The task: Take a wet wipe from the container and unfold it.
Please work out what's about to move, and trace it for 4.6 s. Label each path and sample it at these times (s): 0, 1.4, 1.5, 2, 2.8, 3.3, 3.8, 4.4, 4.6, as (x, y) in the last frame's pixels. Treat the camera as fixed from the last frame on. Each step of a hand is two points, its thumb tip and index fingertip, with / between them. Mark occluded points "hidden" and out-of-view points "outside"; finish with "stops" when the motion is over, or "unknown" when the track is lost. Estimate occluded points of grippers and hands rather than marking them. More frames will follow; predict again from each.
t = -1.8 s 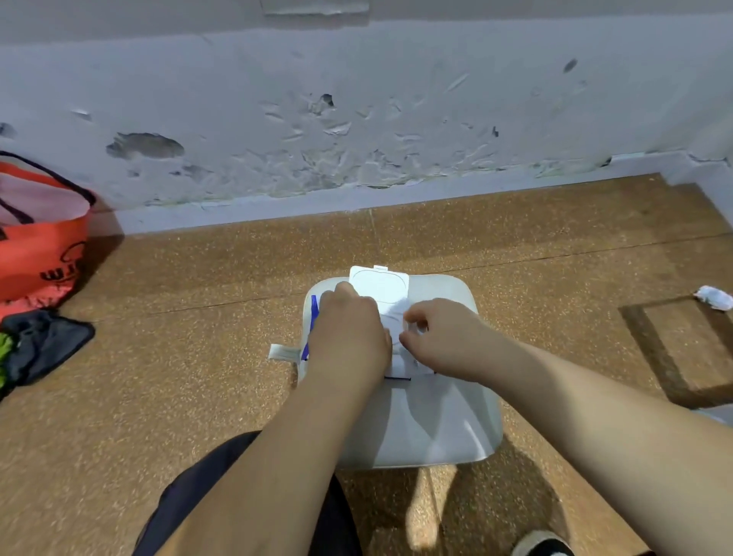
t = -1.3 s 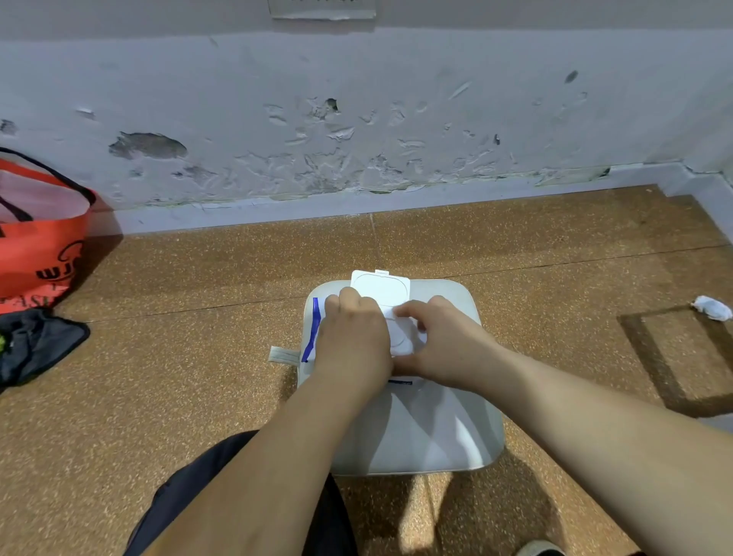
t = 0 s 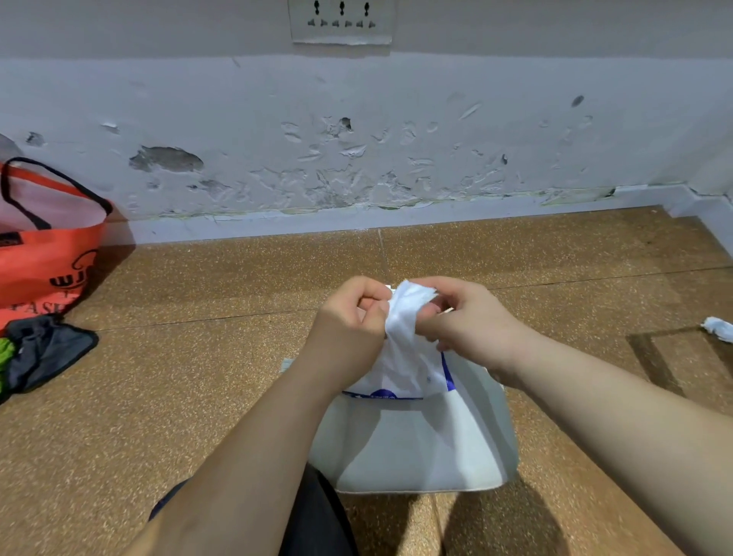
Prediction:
white wet wipe: (403, 327) (710, 248) hidden hidden hidden (403, 239) hidden hidden hidden
left hand: (380, 303)/(393, 301) outside/(711, 187) unknown
right hand: (411, 325)/(398, 300) (732, 191)/(690, 198) unknown

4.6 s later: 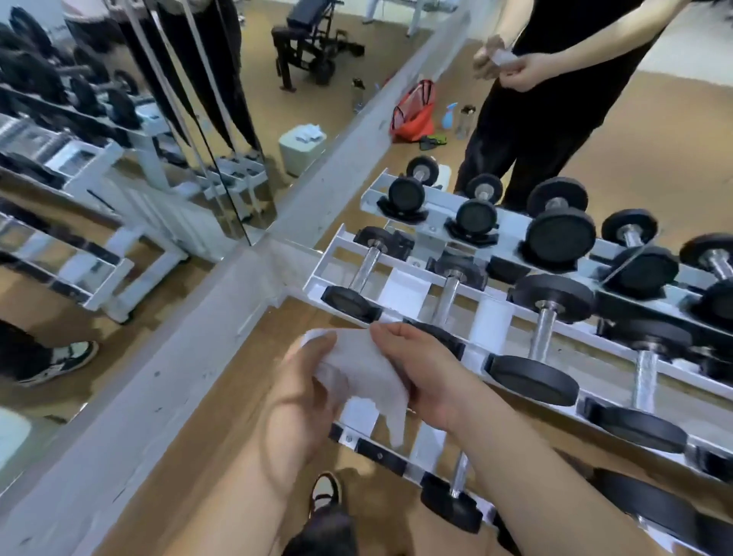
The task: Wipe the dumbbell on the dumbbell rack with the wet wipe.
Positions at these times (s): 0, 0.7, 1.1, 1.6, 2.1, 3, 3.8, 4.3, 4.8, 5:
white wet wipe: (361, 373) (397, 280) (370, 274) (358, 255) (367, 260) (366, 261) (373, 258) (368, 269) (357, 254) (342, 240)
left hand: (338, 332)/(346, 339) (380, 260)/(391, 268) (357, 255)/(363, 262) (364, 247)/(370, 254) (371, 256)/(373, 259) (363, 269)/(372, 266) (364, 257)/(376, 250) (358, 276)/(370, 272) (361, 267)/(371, 258) (337, 241)/(354, 226)
right hand: (368, 329)/(369, 337) (422, 254)/(420, 269) (417, 262)/(413, 266) (360, 275)/(376, 267) (354, 286)/(392, 267) (360, 291)/(386, 285) (354, 286)/(391, 283) (359, 290)/(393, 283) (359, 293)/(389, 287) (374, 263)/(390, 268)

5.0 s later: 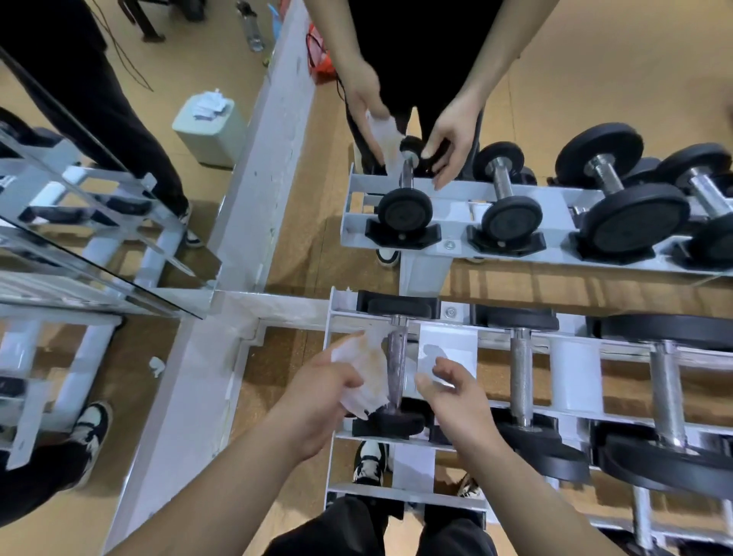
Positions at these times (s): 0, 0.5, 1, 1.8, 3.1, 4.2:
white wet wipe: (364, 373) (439, 391) (444, 377) (393, 350) (398, 329) (402, 344)
left hand: (357, 382)/(371, 336) (412, 376)/(430, 346) (394, 357)/(392, 347) (368, 393)/(370, 357) (349, 399)/(360, 363) (339, 405)/(343, 367)
right hand: (414, 372)/(432, 357) (498, 350)/(423, 348) (472, 371)/(450, 365) (388, 339)/(377, 357) (381, 321)/(374, 331) (379, 344)/(387, 344)

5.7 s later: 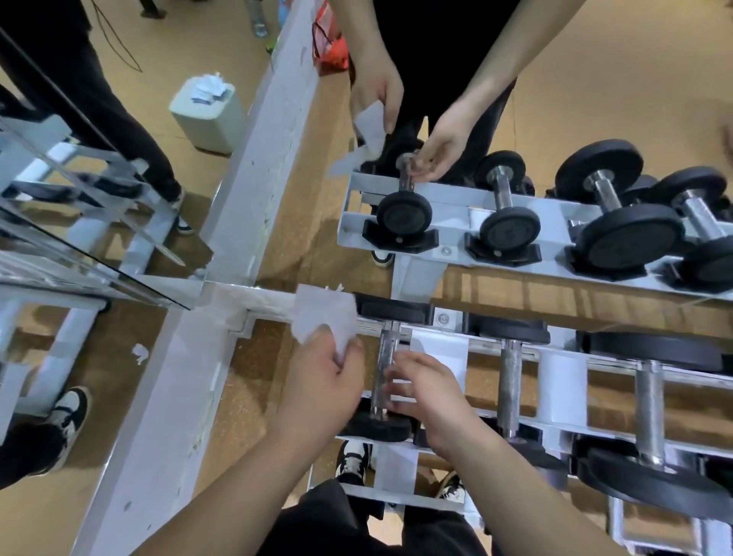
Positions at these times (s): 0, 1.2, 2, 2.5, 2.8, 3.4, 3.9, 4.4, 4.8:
white wet wipe: (324, 318) (401, 362) (403, 366) (403, 361) (406, 366) (405, 363) (410, 363) (385, 387) (388, 375)
left hand: (354, 338)/(340, 366) (424, 403)/(397, 359) (413, 394)/(398, 345) (397, 398)/(390, 352) (392, 393)/(395, 356) (412, 383)/(397, 337) (407, 401)/(395, 353) (364, 407)/(369, 377) (387, 385)/(366, 359)
right hand: (395, 359)/(388, 359) (434, 371)/(411, 375) (418, 381)/(406, 389) (406, 332)/(414, 335) (413, 333)/(407, 339) (418, 360)/(411, 355) (400, 386)/(398, 386) (389, 404)/(405, 406) (425, 398)/(421, 401)

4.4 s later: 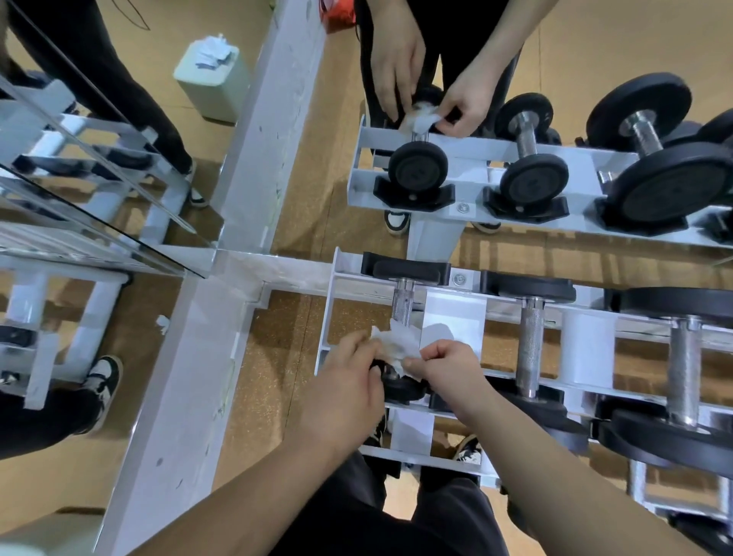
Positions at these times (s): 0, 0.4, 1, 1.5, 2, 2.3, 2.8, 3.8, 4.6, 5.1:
white wet wipe: (397, 345) (401, 334) (403, 334) (400, 343) (419, 340) (400, 325) (396, 310) (405, 339) (493, 363) (618, 417)
left hand: (376, 364)/(381, 335) (400, 344)/(378, 319) (414, 333)/(403, 345) (428, 377)/(444, 344) (391, 327)/(389, 317) (392, 309)/(388, 298) (362, 340)/(356, 322) (362, 364)/(357, 336) (453, 335)/(449, 325) (637, 402)/(608, 380)
right hand: (402, 362)/(419, 364) (440, 357)/(436, 360) (428, 339)/(420, 343) (416, 322)/(414, 326) (452, 319)/(448, 305) (402, 323)/(403, 317) (401, 278)/(403, 290) (384, 330)/(408, 327) (506, 362)/(506, 349) (654, 377)/(612, 371)

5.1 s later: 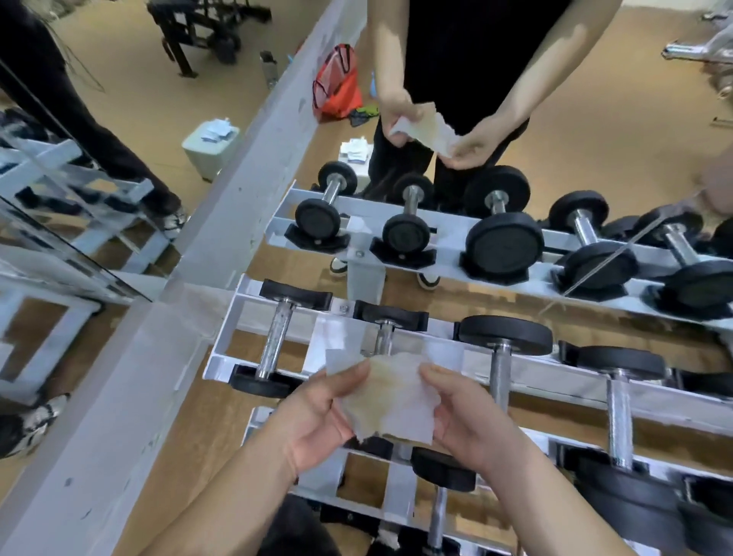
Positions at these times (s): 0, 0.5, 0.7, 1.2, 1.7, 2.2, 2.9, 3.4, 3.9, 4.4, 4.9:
white wet wipe: (386, 395) (381, 391) (349, 352) (368, 376) (384, 364) (382, 368) (392, 339) (394, 357) (390, 370) (391, 364) (402, 383)
left hand: (374, 371)/(388, 369) (373, 369)/(381, 371) (342, 348)/(351, 347) (372, 373)/(374, 376) (388, 367)/(391, 364) (388, 384)/(389, 375) (395, 357)/(382, 330) (403, 385)/(374, 341) (400, 400)/(377, 366) (396, 390)/(411, 380) (388, 384)/(411, 351)
right hand: (420, 368)/(400, 366) (416, 367)/(403, 374) (415, 350)/(406, 351) (398, 358)/(397, 346) (401, 374)/(405, 358) (414, 397)/(411, 370) (420, 406)/(408, 376) (414, 392)/(400, 385) (419, 374)/(392, 386) (420, 373)/(396, 388) (430, 342)/(385, 360)

